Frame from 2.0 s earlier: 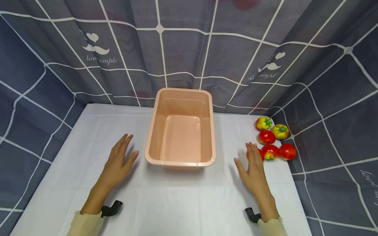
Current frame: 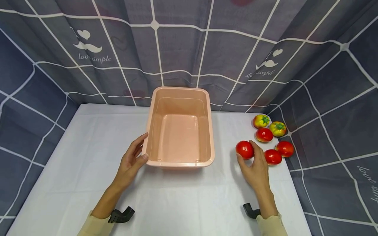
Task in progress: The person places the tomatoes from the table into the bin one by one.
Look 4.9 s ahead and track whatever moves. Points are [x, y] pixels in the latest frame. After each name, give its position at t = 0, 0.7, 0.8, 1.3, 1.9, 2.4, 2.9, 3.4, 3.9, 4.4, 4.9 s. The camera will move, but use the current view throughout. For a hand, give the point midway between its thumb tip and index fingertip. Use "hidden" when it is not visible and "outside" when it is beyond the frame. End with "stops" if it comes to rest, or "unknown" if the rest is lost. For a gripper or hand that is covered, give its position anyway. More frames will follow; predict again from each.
red tomato: [245, 149] [230, 142] [229, 140] [211, 139] [200, 144] [192, 151] stops
right hand: [244, 150] [229, 142] [227, 140] [210, 140] [198, 145] [197, 146] [199, 146] [233, 141] [266, 148] [270, 154] [271, 157]

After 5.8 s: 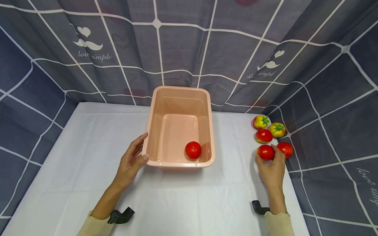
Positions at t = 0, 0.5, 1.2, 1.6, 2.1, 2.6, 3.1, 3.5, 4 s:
red tomato: [266, 153] [252, 142] [237, 129] [227, 121] [209, 117] [195, 117] [192, 118] [183, 138] [183, 138]
right hand: [266, 152] [251, 142] [236, 128] [225, 121] [207, 116] [192, 117] [189, 117] [192, 115] [215, 115]

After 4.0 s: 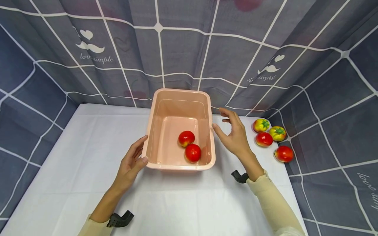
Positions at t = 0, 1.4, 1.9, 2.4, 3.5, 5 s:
red and yellow tomato: [264, 139] [263, 139] [262, 140] [261, 139] [262, 124] [222, 115]
right hand: [216, 117] [261, 138] [263, 139] [262, 139] [261, 123] [221, 114]

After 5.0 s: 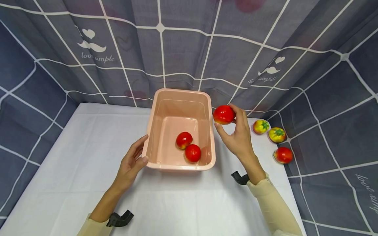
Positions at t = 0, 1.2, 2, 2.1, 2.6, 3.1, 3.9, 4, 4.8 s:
red and yellow tomato: [224, 115] [201, 117] [176, 123] stops
right hand: [221, 115] [197, 117] [197, 111] [198, 112] [216, 112] [242, 115] [259, 123] stops

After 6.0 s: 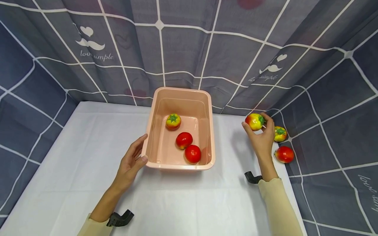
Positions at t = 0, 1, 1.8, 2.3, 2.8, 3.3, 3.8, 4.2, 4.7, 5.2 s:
yellow and red tomato with green stem: [255, 122] [245, 121] [218, 115] [201, 115] [193, 117] [186, 119] stops
right hand: [253, 118] [243, 116] [215, 112] [199, 114] [188, 116] [188, 115] [192, 114] [208, 112] [235, 113] [259, 117]

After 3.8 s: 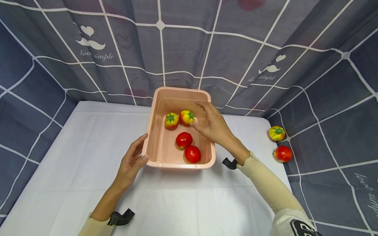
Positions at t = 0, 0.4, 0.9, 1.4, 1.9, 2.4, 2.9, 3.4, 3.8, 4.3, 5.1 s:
yellow tomato with green stem: [276, 133] [276, 133] [276, 133] [276, 133] [276, 133] [275, 132] [274, 133] [272, 131] [265, 128] [248, 128] [235, 133]
right hand: [192, 114] [208, 111] [234, 113] [258, 117] [274, 123] [278, 129] [276, 129] [274, 128] [266, 126] [247, 126] [233, 130]

